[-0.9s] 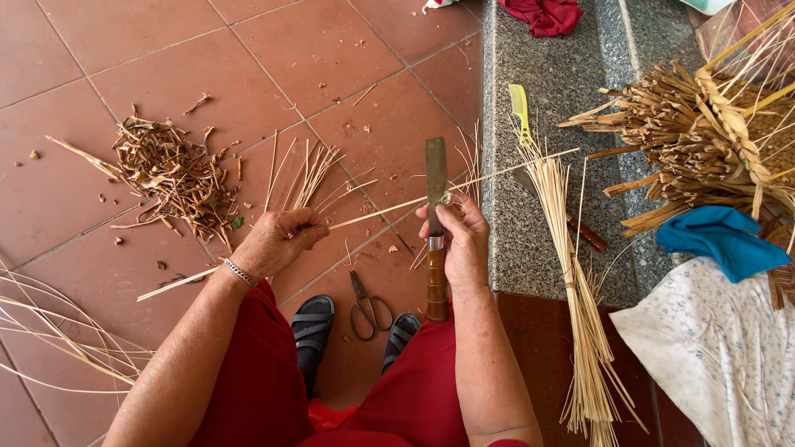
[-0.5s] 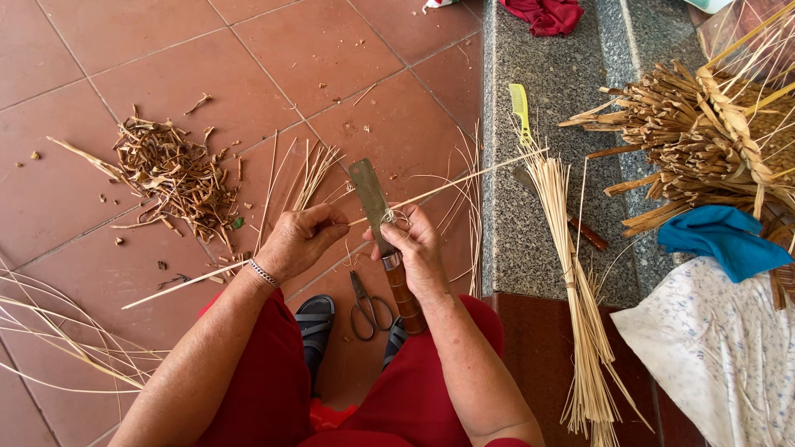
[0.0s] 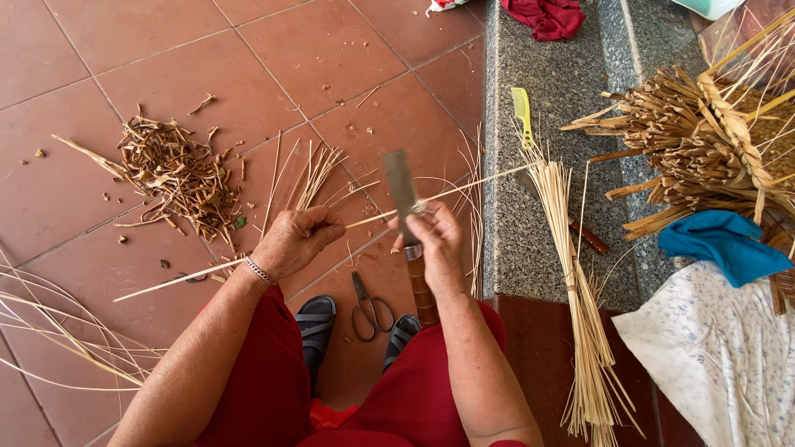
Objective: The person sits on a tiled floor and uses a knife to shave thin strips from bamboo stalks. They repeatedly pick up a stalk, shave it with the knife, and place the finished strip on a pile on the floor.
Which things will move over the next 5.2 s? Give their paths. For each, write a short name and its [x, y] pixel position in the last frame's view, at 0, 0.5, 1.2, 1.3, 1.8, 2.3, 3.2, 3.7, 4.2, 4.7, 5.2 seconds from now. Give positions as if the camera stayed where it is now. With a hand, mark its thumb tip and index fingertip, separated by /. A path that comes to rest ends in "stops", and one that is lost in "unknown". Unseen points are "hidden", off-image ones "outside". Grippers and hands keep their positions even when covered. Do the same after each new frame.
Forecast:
wooden-handled knife: [411, 238] [414, 238] [422, 235] [438, 231] [467, 235] [504, 236] [415, 242] [449, 259] [399, 250] [403, 246] [417, 239]
long thin bamboo strip: [324, 232] [319, 232] [311, 233] [304, 235] [288, 237] [256, 237] [293, 179] [311, 75] [540, 110] [517, 156] [494, 171]
left hand: [339, 231]/[337, 229] [337, 231]/[335, 229] [330, 233]/[327, 229] [328, 232]/[324, 228] [316, 235]/[319, 228] [296, 228]/[296, 222] [371, 201]/[378, 206] [352, 188]/[359, 184] [374, 226]/[377, 220] [366, 229]/[367, 225] [354, 232]/[354, 228]
right hand: [413, 214]/[414, 206] [413, 214]/[414, 206] [425, 211]/[427, 203] [440, 206]/[442, 198] [473, 212]/[475, 198] [516, 212]/[518, 201] [420, 228]/[413, 209] [445, 244]/[433, 194] [397, 229]/[394, 215] [398, 224]/[397, 215] [417, 214]/[415, 206]

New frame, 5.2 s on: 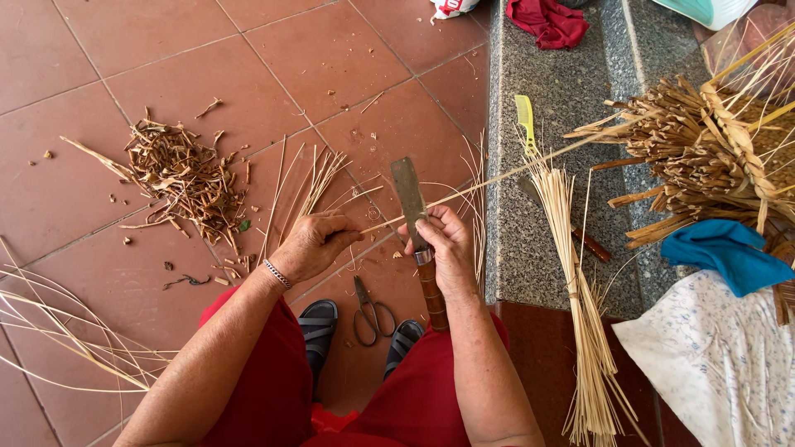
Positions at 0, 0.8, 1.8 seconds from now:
wooden-handled knife: [420, 245] [424, 243] [392, 253]
long thin bamboo strip: [497, 179] [484, 196] [484, 189]
right hand: [421, 220]/[419, 212] [425, 220]/[421, 217] [390, 230]/[387, 222]

